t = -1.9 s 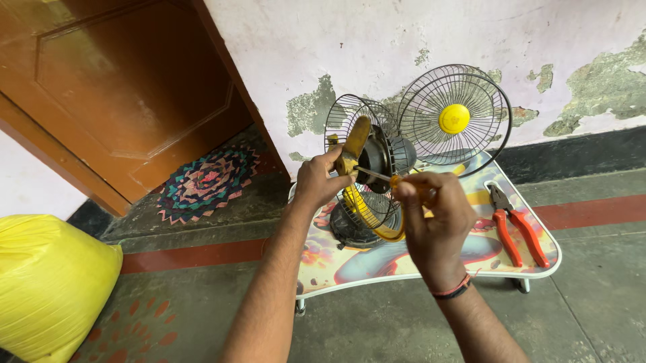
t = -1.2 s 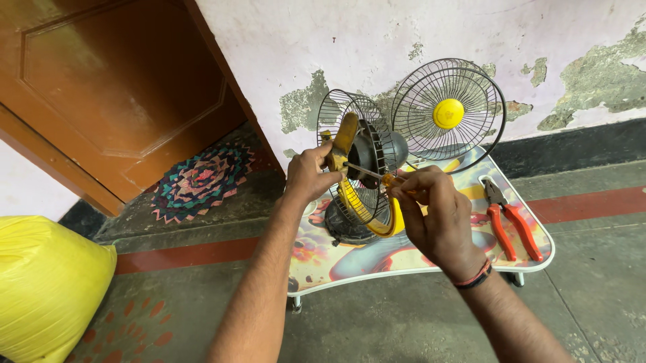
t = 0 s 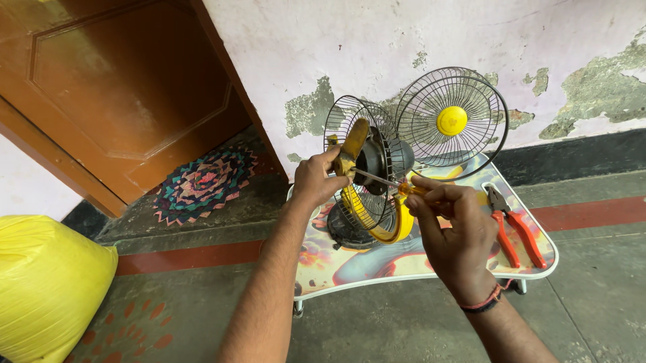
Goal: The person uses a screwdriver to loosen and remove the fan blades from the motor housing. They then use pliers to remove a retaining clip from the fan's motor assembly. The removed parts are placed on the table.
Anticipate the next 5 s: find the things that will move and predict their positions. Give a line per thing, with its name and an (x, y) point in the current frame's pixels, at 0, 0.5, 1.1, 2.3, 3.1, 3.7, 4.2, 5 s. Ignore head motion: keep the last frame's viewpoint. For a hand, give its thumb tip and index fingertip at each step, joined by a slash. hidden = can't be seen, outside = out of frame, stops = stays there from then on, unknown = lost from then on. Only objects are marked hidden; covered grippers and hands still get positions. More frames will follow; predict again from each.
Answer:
orange-handled screwdriver: (404, 188) (397, 188) (395, 186) (387, 197) (379, 205) (387, 198) (396, 188) (389, 203)
right hand: (412, 196)/(433, 194) (402, 199)/(424, 197) (402, 193)/(420, 193) (385, 205)/(382, 206) (394, 225)/(394, 220) (404, 217)/(394, 209) (393, 184)/(407, 175) (401, 218)/(397, 208)

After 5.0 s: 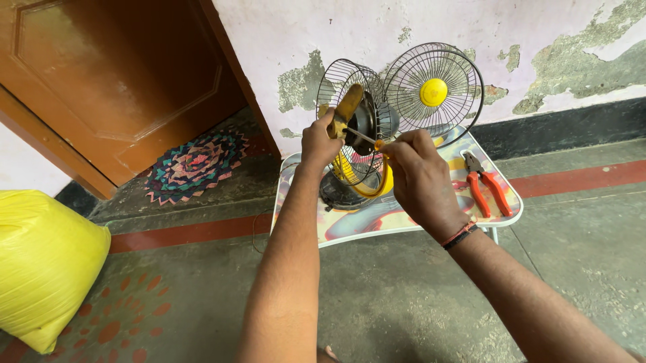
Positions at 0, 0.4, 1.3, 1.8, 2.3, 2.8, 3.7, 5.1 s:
right hand: (389, 158)/(386, 149) (386, 161)/(388, 145) (389, 149)/(396, 140) (388, 160)/(397, 148) (390, 162)/(398, 149) (390, 163)/(398, 151) (393, 162)/(401, 148) (385, 164)/(385, 152)

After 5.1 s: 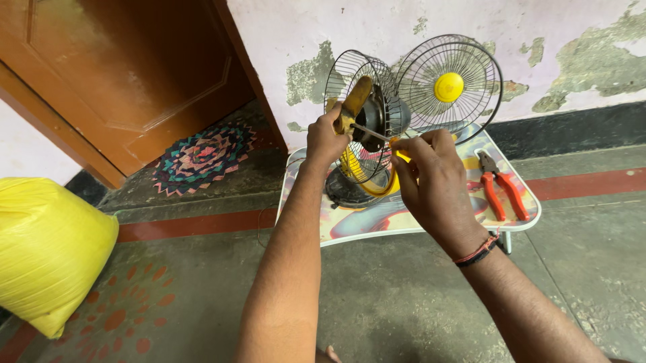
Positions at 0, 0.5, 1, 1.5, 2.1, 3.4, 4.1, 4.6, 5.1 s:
right hand: (398, 161)/(398, 148) (407, 150)/(408, 143) (405, 150)/(407, 138) (401, 162)/(391, 145) (401, 158)/(399, 146) (408, 161)/(399, 149) stops

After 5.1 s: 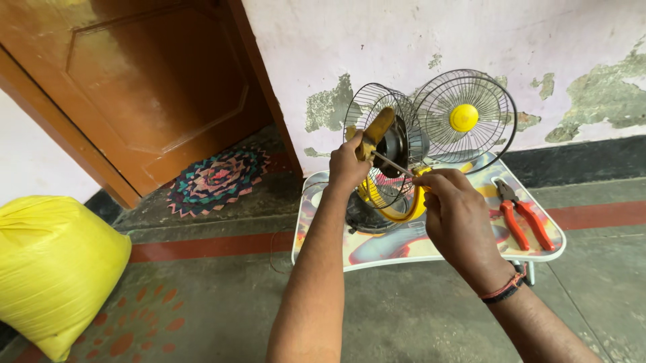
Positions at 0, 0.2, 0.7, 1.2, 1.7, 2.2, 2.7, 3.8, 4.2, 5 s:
orange-handled screwdriver: (416, 176) (414, 177) (414, 178) (409, 179) (409, 189) (412, 185) (411, 188) (413, 187) (410, 185) (421, 176)
right hand: (431, 195)/(418, 181) (429, 194)/(417, 181) (428, 193)/(416, 180) (418, 196)/(410, 180) (412, 203)/(411, 188) (419, 199)/(415, 194) (417, 204)/(415, 197) (421, 200)/(420, 194) (418, 202)/(414, 193) (430, 189)/(441, 177)

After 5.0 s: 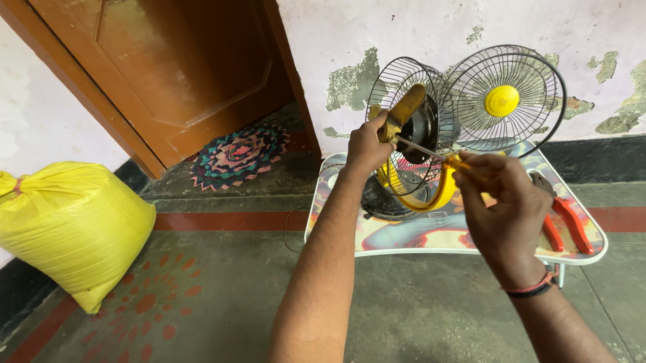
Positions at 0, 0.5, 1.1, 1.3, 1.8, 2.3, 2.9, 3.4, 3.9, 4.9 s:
orange-handled screwdriver: (449, 160) (435, 111) (438, 116) (441, 115) (441, 118) (511, 128) (440, 107) (437, 102) stops
left hand: (394, 148)/(384, 110) (392, 147)/(385, 109) (393, 148)/(386, 108) (393, 148)/(385, 109) (395, 149)/(386, 110) (391, 145)/(382, 109) (394, 146)/(387, 110) (391, 143)/(388, 109) (404, 146)/(387, 112) (404, 138)/(392, 122)
right hand: (458, 175)/(473, 162) (449, 94)/(466, 88) (454, 85)/(467, 86) (457, 86)/(467, 89) (451, 84)/(464, 87) (550, 102)/(554, 85) (428, 113)/(423, 73) (439, 111)/(426, 69) stops

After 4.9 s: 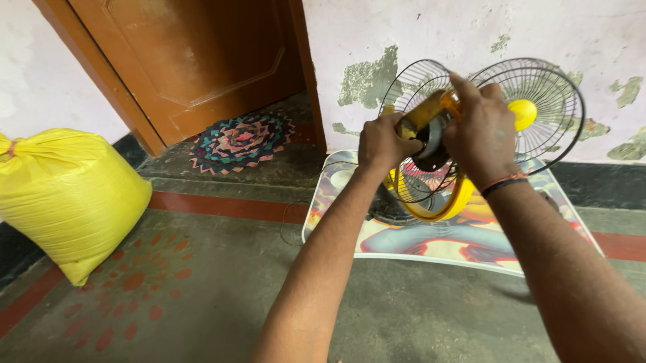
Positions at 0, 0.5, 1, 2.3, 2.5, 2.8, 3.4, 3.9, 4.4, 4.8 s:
orange-handled screwdriver: (457, 109) (459, 111) (461, 112) (461, 116) (457, 117) (458, 116) (459, 113) (461, 158) (513, 173) (505, 178)
dusty yellow fan blades: (406, 127) (406, 132) (409, 128) (410, 135) (408, 131) (408, 131) (402, 130) (407, 135) (404, 137) (377, 122)
black and yellow table fan body: (430, 155) (430, 158) (432, 157) (432, 160) (430, 158) (430, 159) (427, 155) (426, 156) (422, 154) (416, 158)
left hand: (419, 144)/(407, 126) (420, 146)/(410, 122) (420, 146)/(409, 126) (419, 149)/(410, 126) (418, 148)/(407, 133) (418, 150)/(406, 133) (418, 150)/(404, 134) (410, 157)/(403, 121) (401, 158)/(397, 126) (385, 139)/(374, 112)
right hand: (458, 120)/(454, 77) (463, 121)/(458, 78) (465, 124)/(460, 78) (464, 124)/(459, 81) (464, 125)/(459, 81) (462, 125)/(456, 80) (462, 125)/(454, 83) (447, 146)/(437, 119) (461, 134)/(462, 120) (462, 139)/(459, 121)

